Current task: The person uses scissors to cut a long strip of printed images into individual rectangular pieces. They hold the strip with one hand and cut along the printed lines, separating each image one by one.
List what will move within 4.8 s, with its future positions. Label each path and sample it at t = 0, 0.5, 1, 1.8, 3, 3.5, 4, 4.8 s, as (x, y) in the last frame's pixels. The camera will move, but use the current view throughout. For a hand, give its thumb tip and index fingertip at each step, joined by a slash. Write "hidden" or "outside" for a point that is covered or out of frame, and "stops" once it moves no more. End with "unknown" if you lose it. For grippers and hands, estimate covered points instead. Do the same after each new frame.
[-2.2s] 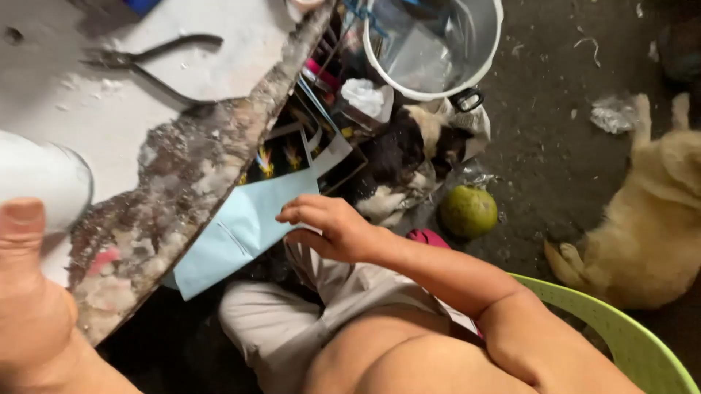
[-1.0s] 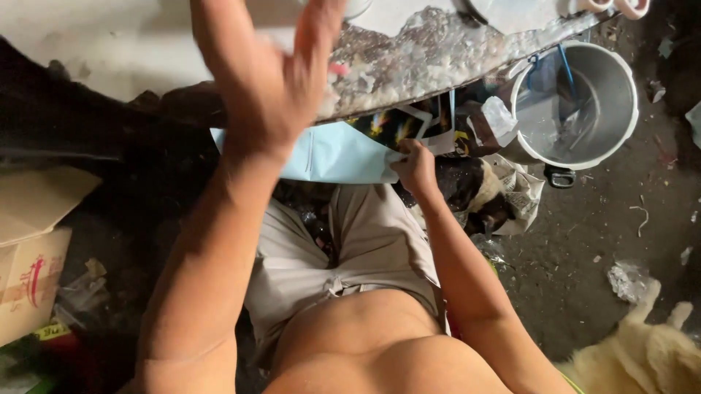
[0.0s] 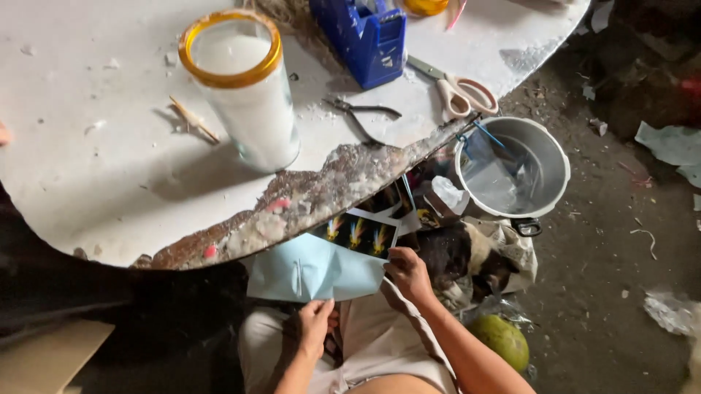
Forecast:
light blue folded sheet: (312, 270) (321, 269) (328, 269) outside (140, 375) (293, 286) (309, 277) (302, 268)
strip of printed religious images: (353, 232) (366, 225) (369, 227) (209, 343) (207, 312) (351, 249) (363, 248) (350, 238)
left hand: (332, 301)/(333, 310) (321, 311)/(320, 316) (301, 296)/(296, 307) outside outside (276, 307)/(279, 305) (327, 309)/(320, 304) (359, 313)/(347, 301)
right hand: (387, 266)/(389, 253) (396, 263)/(399, 250) (398, 279)/(398, 260) (342, 358)/(327, 343) (333, 296)/(325, 283) (395, 256)/(396, 244) (415, 262)/(415, 253) (382, 307)/(387, 292)

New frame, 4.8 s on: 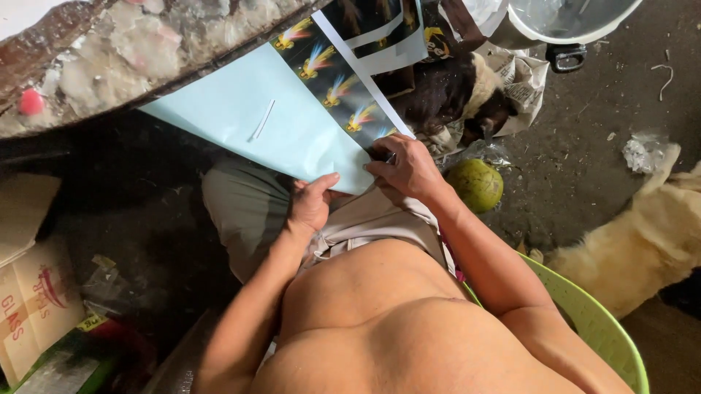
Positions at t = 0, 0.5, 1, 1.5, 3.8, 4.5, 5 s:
light blue folded sheet: (263, 120) (263, 113) (260, 114) (271, 112) (301, 89) (365, 91) (320, 51)
strip of printed religious images: (326, 77) (333, 69) (329, 74) (333, 77) hidden hidden (614, 44)
left hand: (341, 172)/(327, 157) (324, 169)/(332, 149) (340, 162)/(330, 141) (329, 163)/(331, 148) (279, 121)/(276, 126) (304, 63)/(307, 66) (263, 67)/(233, 52)

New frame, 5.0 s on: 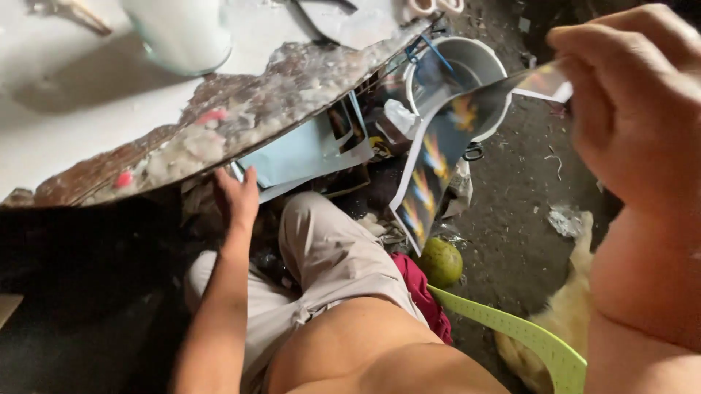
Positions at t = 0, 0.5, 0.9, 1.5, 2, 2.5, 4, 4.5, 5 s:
light blue folded sheet: (294, 155) (256, 177) stops
strip of printed religious images: (455, 126) (403, 182) (382, 184) (343, 188) (297, 193) (228, 231) (216, 259) (231, 262) (252, 265)
white-handled scissors: (433, 7) (433, 7) (433, 7) (433, 7) outside (362, 222) (321, 254) (321, 247) (321, 248)
left hand: (249, 168)/(226, 160) (343, 157)/(374, 144) (363, 172)/(355, 171) (330, 180)/(335, 185) (263, 193)/(259, 217) (190, 223)/(192, 244) (194, 242)/(180, 267) (217, 245)/(200, 271) (234, 245)/(223, 264)
right hand: (566, 43)/(558, 36) (483, 173)/(466, 153) (477, 157)/(477, 144) (381, 144)/(389, 119) (419, 16)/outside (384, 248)/(361, 202) (348, 277)/(328, 248) (347, 272)/(326, 239) (343, 273)/(323, 238)

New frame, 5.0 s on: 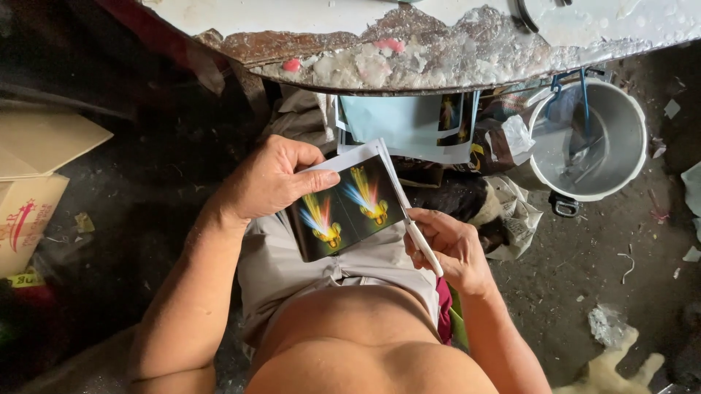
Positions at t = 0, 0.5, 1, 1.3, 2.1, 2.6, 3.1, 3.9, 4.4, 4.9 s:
strip of printed religious images: (342, 205) (350, 209) (338, 143) (287, 117) (254, 211) (161, 151) (118, 197) (126, 199) (134, 195) (154, 190)
white-handled scissors: (410, 222) (409, 220) (455, 197) (421, 192) (508, 109) (357, 196) (318, 221) (344, 210) (349, 207) (357, 201)
left hand: (336, 179)/(318, 191) (343, 187)/(328, 198) (301, 141)/(298, 164) (235, 132)/(244, 135) (264, 192)/(264, 160) (151, 169)/(181, 146) (203, 166)/(221, 144) (277, 175)/(274, 155) (286, 168)/(280, 153) (304, 173)/(273, 151)
right hand: (412, 255)/(406, 215) (409, 253)/(405, 217) (423, 244)/(438, 183) (395, 228)/(416, 172) (450, 208)/(473, 62) (346, 247)/(345, 177) (323, 272)/(312, 201) (338, 258)/(331, 190) (342, 256)/(336, 193) (348, 253)/(344, 189)

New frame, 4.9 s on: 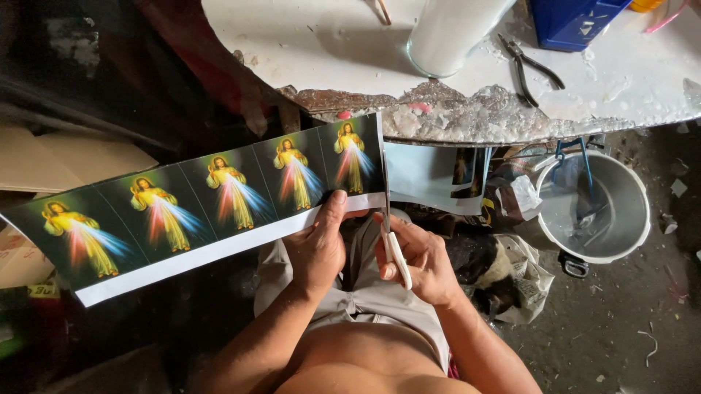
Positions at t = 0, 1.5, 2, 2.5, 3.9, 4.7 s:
strip of printed religious images: (225, 199) (264, 209) (361, 197) (493, 193) (208, 107) (223, 209)
white-handled scissors: (389, 224) (435, 202) (564, 158) outside (389, 256) (330, 260)
left hand: (344, 199)/(321, 179) (370, 222)/(356, 199) (325, 279)/(329, 263) (405, 271)/(418, 186) (225, 177)/(169, 107) (200, 209)/(169, 179)
right hand: (375, 273)/(374, 217) (405, 238)/(424, 189) (512, 209)/(544, 154) (619, 180)/(685, 90) (386, 301)/(373, 249) (342, 297)/(317, 257)

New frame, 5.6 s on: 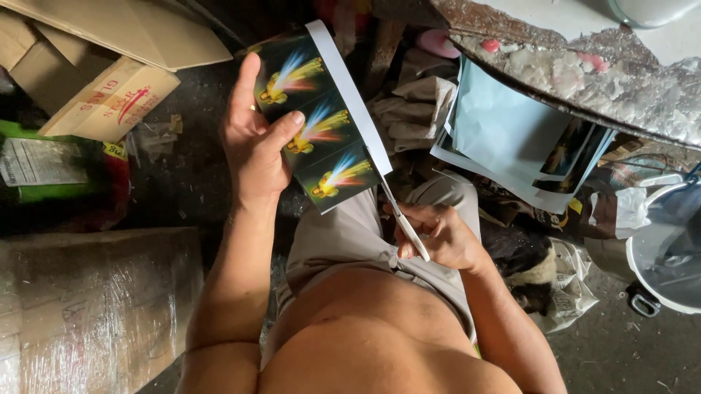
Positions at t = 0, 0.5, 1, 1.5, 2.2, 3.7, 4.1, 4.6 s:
strip of printed religious images: (312, 115) (310, 109) (320, 108) (323, 104) (336, 112) (361, 130) (351, 120) (351, 117)
white-handled scissors: (399, 213) (400, 207) (402, 208) (403, 207) (408, 213) (412, 200) stops
left hand: (297, 116)/(251, 59) (307, 122)/(253, 59) (324, 134)/(263, 59) (324, 139)/(262, 58) (334, 142)/(281, 59) (359, 164)/(320, 84) (346, 157)/(305, 83) (342, 137)/(308, 83)
right hand: (399, 255)/(387, 206) (401, 254)/(389, 200) (401, 254)/(391, 202) (400, 247)/(393, 201) (408, 259)/(398, 205) (400, 235)/(393, 212) (402, 237)/(399, 209) (396, 244)/(395, 200)

